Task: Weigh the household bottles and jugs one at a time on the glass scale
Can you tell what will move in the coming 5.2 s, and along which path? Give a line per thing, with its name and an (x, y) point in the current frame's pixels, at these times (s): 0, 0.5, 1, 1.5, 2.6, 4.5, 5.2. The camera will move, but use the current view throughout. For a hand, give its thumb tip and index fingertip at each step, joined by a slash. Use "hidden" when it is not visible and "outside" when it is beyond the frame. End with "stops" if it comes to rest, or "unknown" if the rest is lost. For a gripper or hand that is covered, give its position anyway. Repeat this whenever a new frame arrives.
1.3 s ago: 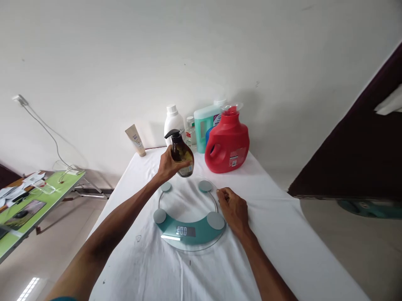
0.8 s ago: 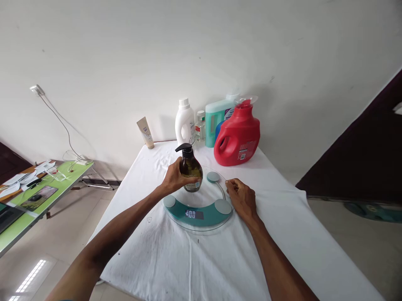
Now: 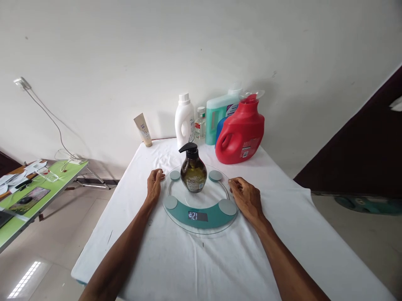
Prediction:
dark green pump bottle: (193, 171) (193, 171) (193, 171) (193, 171) (193, 171) (166, 148) (160, 131)
left hand: (160, 168)/(163, 171) (163, 169)/(167, 174) (164, 170)/(167, 174) (165, 170)/(167, 175) (165, 171)/(167, 176) (178, 157)/(166, 150) (168, 134)/(159, 134)

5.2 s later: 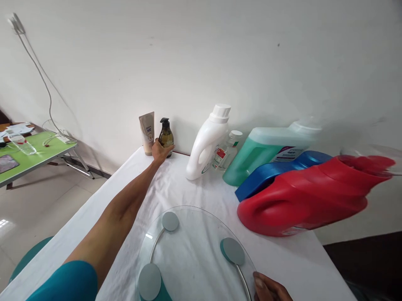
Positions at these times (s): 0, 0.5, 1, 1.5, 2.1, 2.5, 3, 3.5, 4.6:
red detergent jug: (308, 196) (308, 196) (307, 203) (307, 210) (257, 263) (215, 266) (209, 273) stops
left hand: (175, 146)/(164, 142) (171, 145)/(158, 135) unknown

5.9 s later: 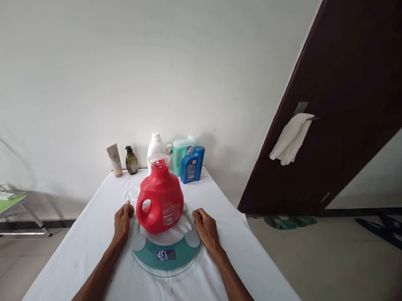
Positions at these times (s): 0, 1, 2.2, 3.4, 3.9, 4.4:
red detergent jug: (160, 200) (160, 200) (160, 200) (126, 169) (121, 165) (121, 166)
left hand: (130, 200)/(131, 214) (130, 200)/(134, 214) (125, 195)/(136, 204) (115, 164)/(110, 179) (114, 159)/(109, 172) (113, 161)/(109, 173)

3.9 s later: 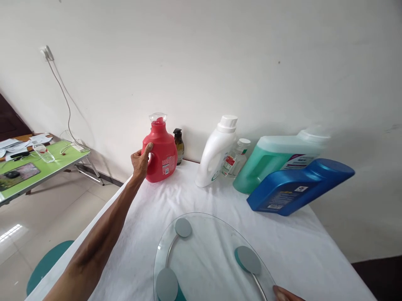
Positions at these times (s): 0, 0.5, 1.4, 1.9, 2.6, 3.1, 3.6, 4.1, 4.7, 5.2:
white detergent jug: (216, 153) (216, 153) (217, 155) (214, 151) (229, 246) (227, 237) (221, 219) stops
left hand: (152, 143)/(143, 159) (150, 146)/(143, 159) (224, 146)/(208, 149) (213, 138)/(200, 153) (222, 251)/(171, 241) (222, 273)/(176, 255) (150, 212)/(162, 225) (154, 214)/(162, 225) stops

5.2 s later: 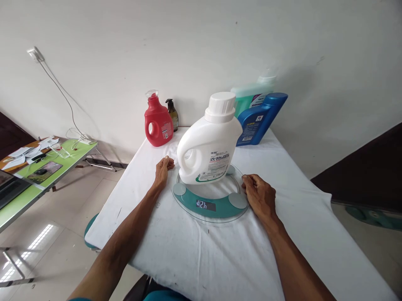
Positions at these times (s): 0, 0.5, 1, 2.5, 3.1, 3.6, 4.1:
white detergent jug: (209, 144) (209, 144) (209, 144) (212, 147) (161, 128) (153, 134) (151, 132)
left hand: (168, 155)/(174, 163) (168, 156)/(174, 164) (168, 155)/(173, 163) (203, 136)/(195, 145) (152, 121)/(150, 131) (144, 126)/(141, 138) (146, 115)/(137, 116)

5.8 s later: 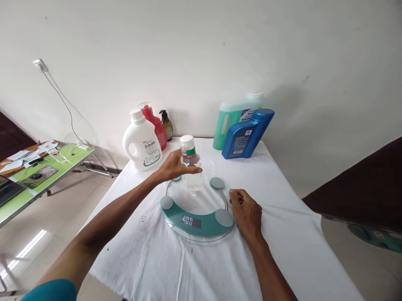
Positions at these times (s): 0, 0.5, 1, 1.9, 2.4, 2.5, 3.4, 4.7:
small clear bottle with white cap: (191, 165) (197, 174) stops
left hand: (202, 169)/(195, 164) (200, 176)/(195, 165) (159, 164)/(163, 172) (162, 167)/(163, 173) stops

